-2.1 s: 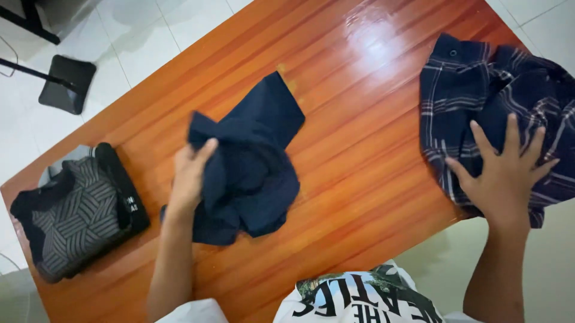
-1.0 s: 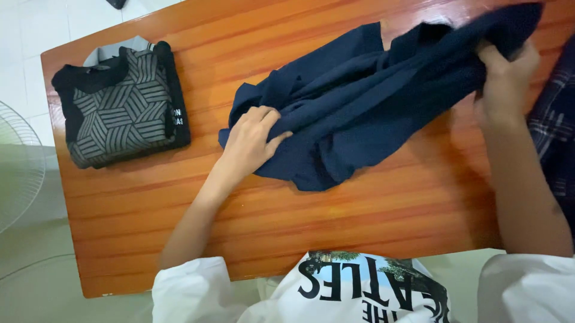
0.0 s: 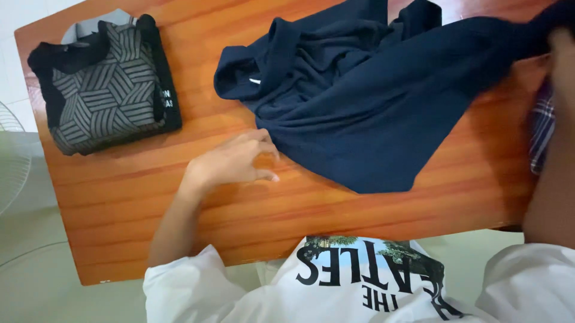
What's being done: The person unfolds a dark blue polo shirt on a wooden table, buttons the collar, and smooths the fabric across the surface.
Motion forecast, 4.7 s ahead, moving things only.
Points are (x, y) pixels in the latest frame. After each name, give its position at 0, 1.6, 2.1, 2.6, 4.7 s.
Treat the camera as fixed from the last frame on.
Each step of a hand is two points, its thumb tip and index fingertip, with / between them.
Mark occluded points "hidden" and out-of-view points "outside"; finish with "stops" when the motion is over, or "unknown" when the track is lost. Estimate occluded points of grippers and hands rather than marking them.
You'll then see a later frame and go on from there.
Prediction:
dark blue polo shirt: hidden (325, 84) (335, 184) (319, 61) (322, 28)
left hand: (270, 175)/(270, 159) (255, 168)/(253, 153) (213, 251)/(239, 249) (210, 16)/outside (170, 127)/(167, 146)

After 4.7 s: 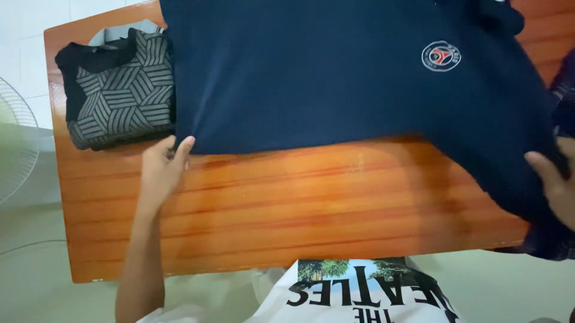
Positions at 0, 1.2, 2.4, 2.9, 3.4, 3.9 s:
dark blue polo shirt: (346, 63) (339, 109) (324, 104) (328, 96) (328, 96) (325, 102)
left hand: (190, 142)/(185, 160) (193, 225)/(194, 216) (450, 71)/(454, 63) (452, 65)/(461, 56) (454, 63)/(462, 54) (432, 82)/(452, 63)

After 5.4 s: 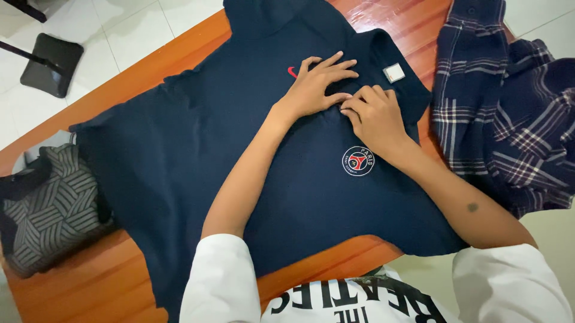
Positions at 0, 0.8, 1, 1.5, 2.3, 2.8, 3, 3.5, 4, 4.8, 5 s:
dark blue polo shirt: (261, 144) (260, 144) (259, 145) (260, 146) (272, 158) (270, 148) (269, 144) (251, 151) (261, 148) stops
left hand: (348, 100)/(355, 76) (347, 99)/(355, 77) (348, 97)/(354, 78) (348, 97)/(352, 78) (225, 109)/(224, 95) (181, 126)/(152, 113) (176, 123)/(150, 109) (165, 185)/(160, 180) (172, 264)/(159, 266) (157, 262)/(141, 264) (148, 265)/(132, 269)
right hand: (345, 108)/(344, 107) (340, 115)/(342, 112) (349, 99)/(352, 87) (360, 84)/(360, 86) (354, 65)/(357, 66) (306, 55)/(310, 26) (317, 49)/(323, 25) (360, 97)/(357, 87) (433, 191)/(453, 194) (457, 209)/(470, 204) (463, 200)/(476, 191)

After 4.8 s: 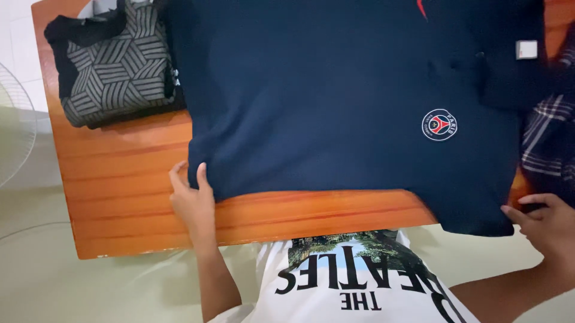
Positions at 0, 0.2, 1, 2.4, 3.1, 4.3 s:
left hand: (201, 167)/(185, 164) (193, 167)/(176, 166) (254, 152)/(230, 120) (328, 110)/(317, 71) (328, 105)/(317, 68) (329, 104)/(318, 67)
right hand: (510, 208)/(527, 207) (523, 200)/(543, 195) (439, 118)/(467, 81) (359, 141)/(365, 91) (362, 134)/(371, 85) (358, 133)/(369, 80)

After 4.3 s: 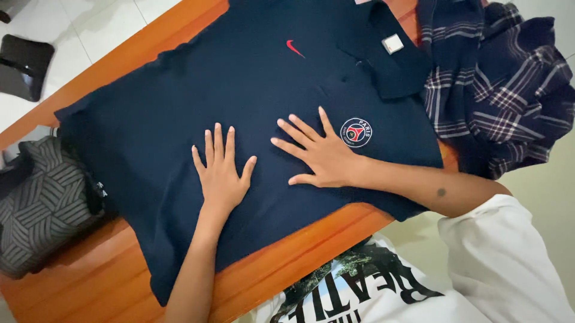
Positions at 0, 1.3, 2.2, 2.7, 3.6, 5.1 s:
right hand: (291, 172)/(279, 125) (292, 164)/(281, 119) (341, 80)/(349, 75) (328, 85)/(320, 96) (307, 153)/(302, 164) (305, 124)/(306, 85)

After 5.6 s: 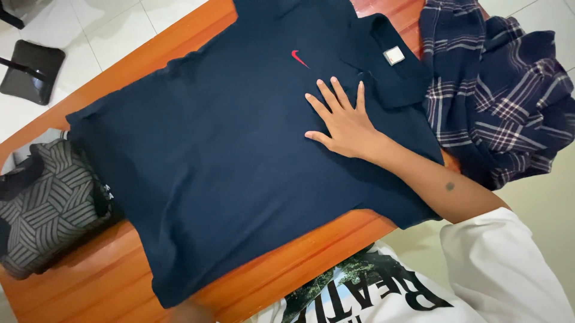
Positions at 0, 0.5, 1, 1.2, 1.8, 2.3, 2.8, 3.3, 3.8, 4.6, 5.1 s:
right hand: (309, 132)/(310, 95) (308, 132)/(309, 95) (305, 158)/(300, 115) (321, 124)/(327, 82) (324, 113)/(336, 68) (321, 117)/(330, 73) (311, 135)/(316, 89) (305, 145)/(305, 100) (297, 164)/(293, 116) (317, 109)/(328, 65) (305, 142)/(303, 98)

